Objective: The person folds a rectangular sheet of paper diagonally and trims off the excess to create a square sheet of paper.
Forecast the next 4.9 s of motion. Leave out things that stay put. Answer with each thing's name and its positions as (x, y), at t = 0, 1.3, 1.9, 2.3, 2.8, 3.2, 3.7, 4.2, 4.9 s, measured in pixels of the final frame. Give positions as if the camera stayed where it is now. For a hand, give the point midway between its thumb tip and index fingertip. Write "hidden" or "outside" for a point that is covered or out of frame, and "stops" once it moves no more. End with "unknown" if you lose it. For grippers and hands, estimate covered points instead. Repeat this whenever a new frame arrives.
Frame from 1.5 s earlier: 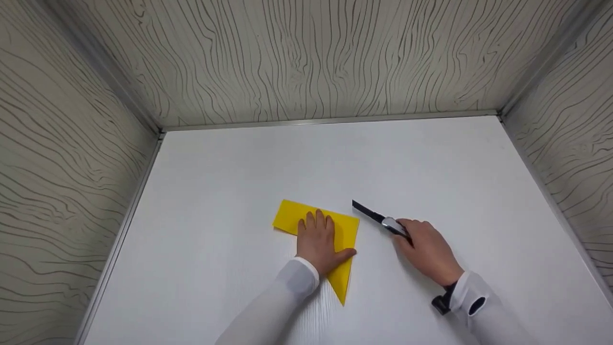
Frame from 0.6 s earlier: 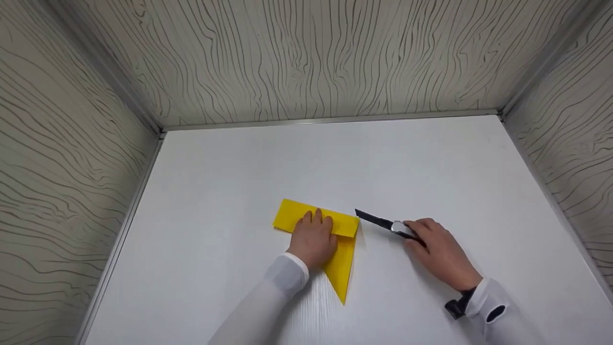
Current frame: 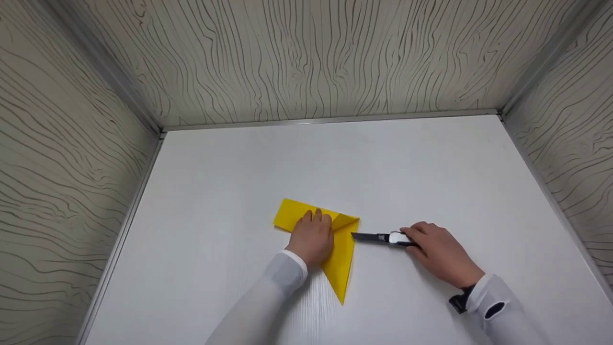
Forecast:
black and silver utility knife: (396, 239) (378, 236) (378, 236) (380, 233) (377, 237) (373, 239) (377, 236) (378, 236) (371, 238)
yellow paper sheet: (335, 241) (323, 237) stops
right hand: (411, 248) (390, 246) (390, 245) (393, 243) (389, 245) (385, 246) (389, 245) (389, 244) (383, 246)

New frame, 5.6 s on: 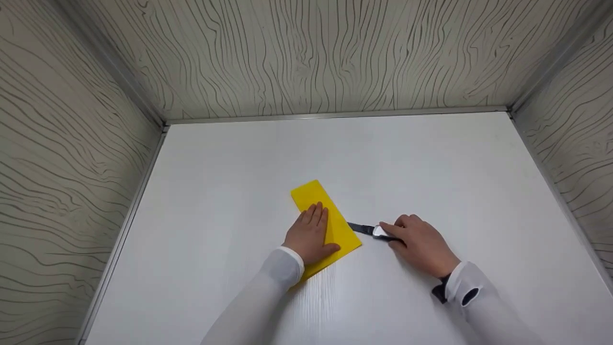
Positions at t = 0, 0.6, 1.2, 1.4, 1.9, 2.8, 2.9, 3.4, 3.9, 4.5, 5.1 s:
black and silver utility knife: (380, 232) (372, 233) (377, 230) (377, 230) (370, 229) (373, 223) (373, 223) (365, 223) stops
right hand: (393, 241) (384, 242) (389, 240) (390, 239) (383, 239) (385, 233) (385, 233) (376, 233) stops

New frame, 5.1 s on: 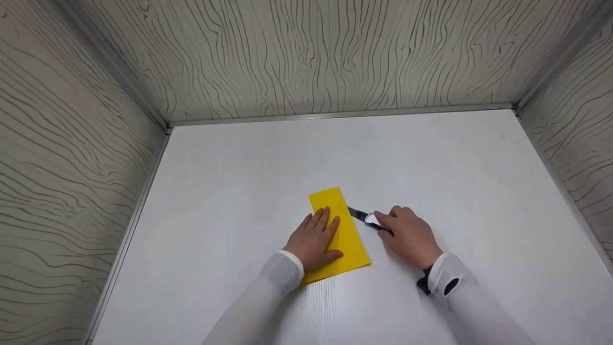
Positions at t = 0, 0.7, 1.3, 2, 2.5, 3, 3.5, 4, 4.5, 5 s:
black and silver utility knife: (372, 219) (364, 220) (370, 216) (363, 213) (362, 210) (375, 203) (414, 198) (436, 202) (439, 200) (442, 199)
right hand: (384, 231) (377, 231) (382, 227) (375, 224) (375, 220) (388, 215) (428, 211) (451, 215) stops

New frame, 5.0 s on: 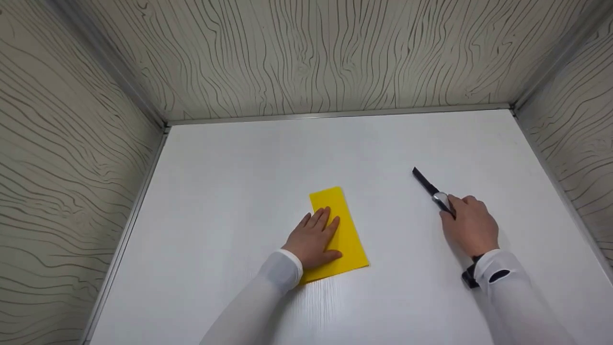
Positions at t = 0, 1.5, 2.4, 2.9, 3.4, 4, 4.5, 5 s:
yellow paper sheet: (336, 241) (327, 251) (327, 252) (338, 242) (337, 242) (341, 238) (348, 230) (347, 229)
yellow paper strip: hidden (335, 224) (340, 223) (374, 219) (405, 219) stops
right hand: (453, 213) (342, 251) (342, 253) (372, 245) (403, 243) (386, 227) (372, 213) (365, 213)

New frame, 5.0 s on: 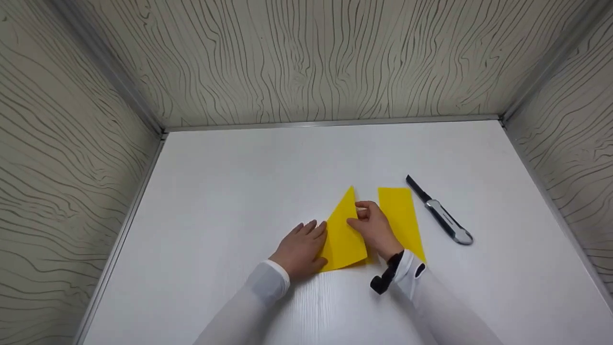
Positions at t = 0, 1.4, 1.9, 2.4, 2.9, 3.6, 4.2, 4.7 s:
yellow paper sheet: (342, 236) (334, 222) (327, 222) stops
left hand: (335, 252) (310, 218) (292, 212) (293, 216) (297, 218) (297, 216) (315, 236) (311, 262)
right hand: (359, 219) (370, 215) (373, 222) (368, 229) (368, 226) (364, 226) stops

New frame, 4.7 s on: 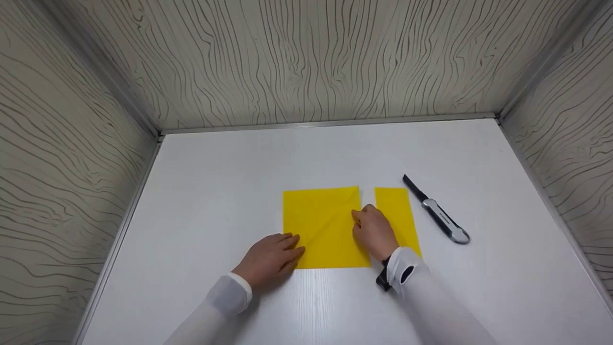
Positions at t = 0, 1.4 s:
right hand: (359, 225) (330, 243)

